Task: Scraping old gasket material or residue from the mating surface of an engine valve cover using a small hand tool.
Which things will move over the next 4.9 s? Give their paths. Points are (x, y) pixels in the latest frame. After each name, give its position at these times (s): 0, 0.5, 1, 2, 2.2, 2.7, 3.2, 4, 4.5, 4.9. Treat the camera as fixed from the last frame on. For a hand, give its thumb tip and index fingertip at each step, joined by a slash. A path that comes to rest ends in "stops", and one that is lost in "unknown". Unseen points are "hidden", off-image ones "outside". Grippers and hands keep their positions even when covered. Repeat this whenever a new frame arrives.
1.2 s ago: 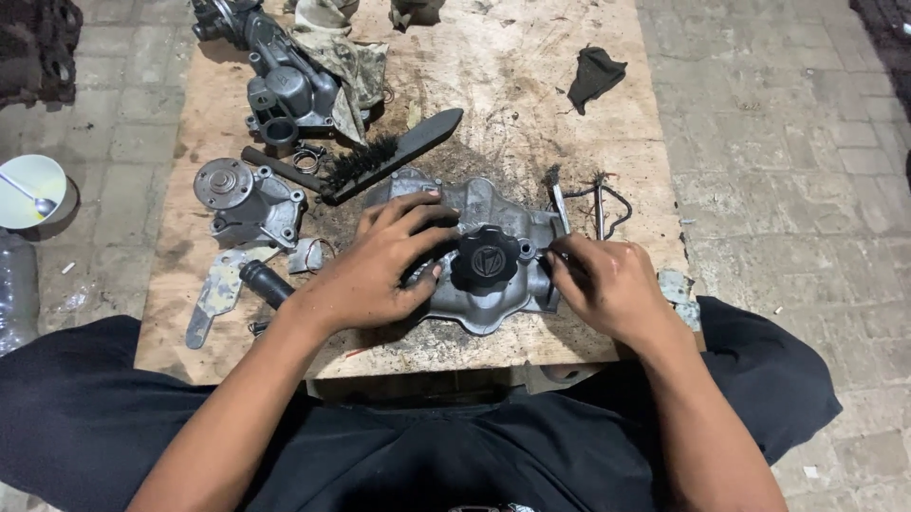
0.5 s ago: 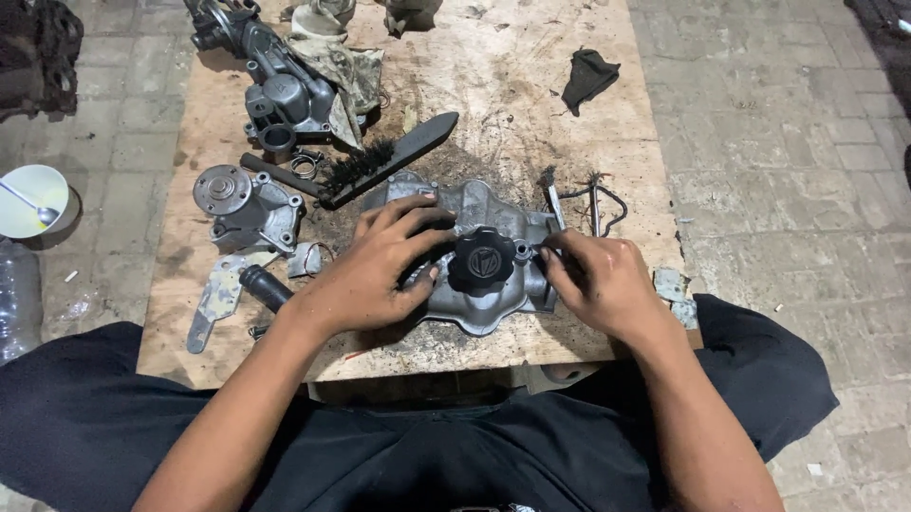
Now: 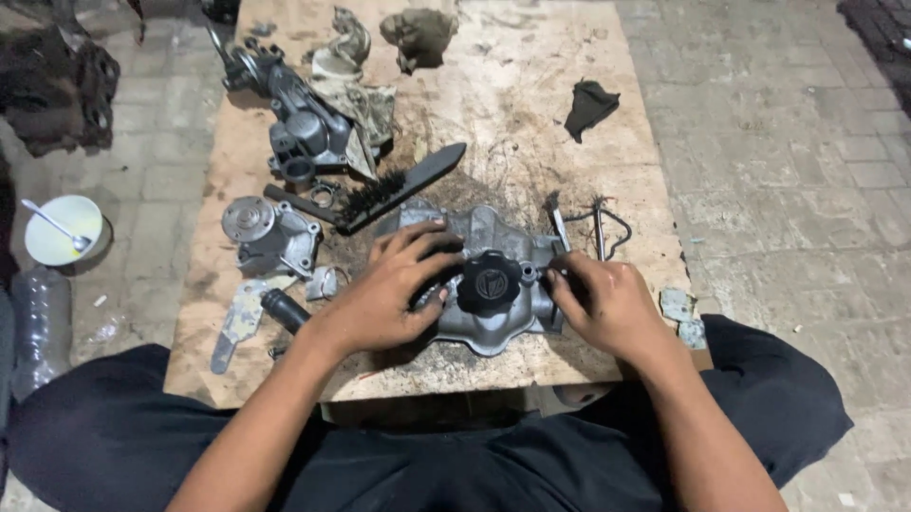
small dark scraping tool: (549, 272) (551, 268) (554, 264) hidden hidden hidden hidden (565, 258) (558, 279) (558, 278)
right hand: (554, 282)/(552, 275) (552, 283)/(547, 278) (555, 274)/(544, 278) (544, 267)/(542, 273) (546, 264)/(548, 261) (531, 279)/(547, 280) (535, 279)/(549, 290) (560, 275)/(568, 256) (530, 289)/(533, 269) (527, 291)/(535, 268)

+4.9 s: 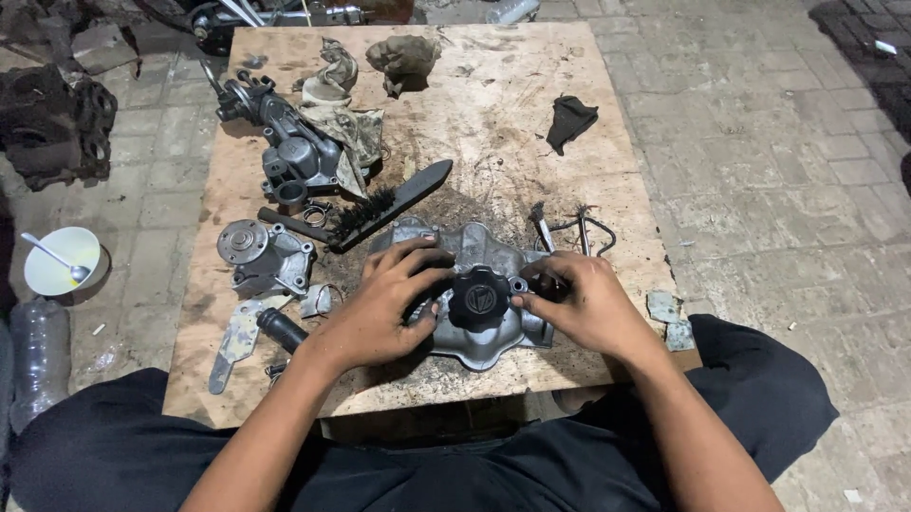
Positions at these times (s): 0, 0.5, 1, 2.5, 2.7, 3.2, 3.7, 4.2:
small dark scraping tool: (545, 284) (561, 263) (542, 275) (537, 295) (532, 296) (528, 293) (525, 291) hidden
right hand: (516, 298)/(522, 276) (548, 268)/(546, 262) (548, 273)/(536, 277) (526, 305)/(525, 293) (528, 306)/(522, 291) (545, 314)/(522, 285) (542, 311)/(525, 283) (483, 210)/(492, 202)

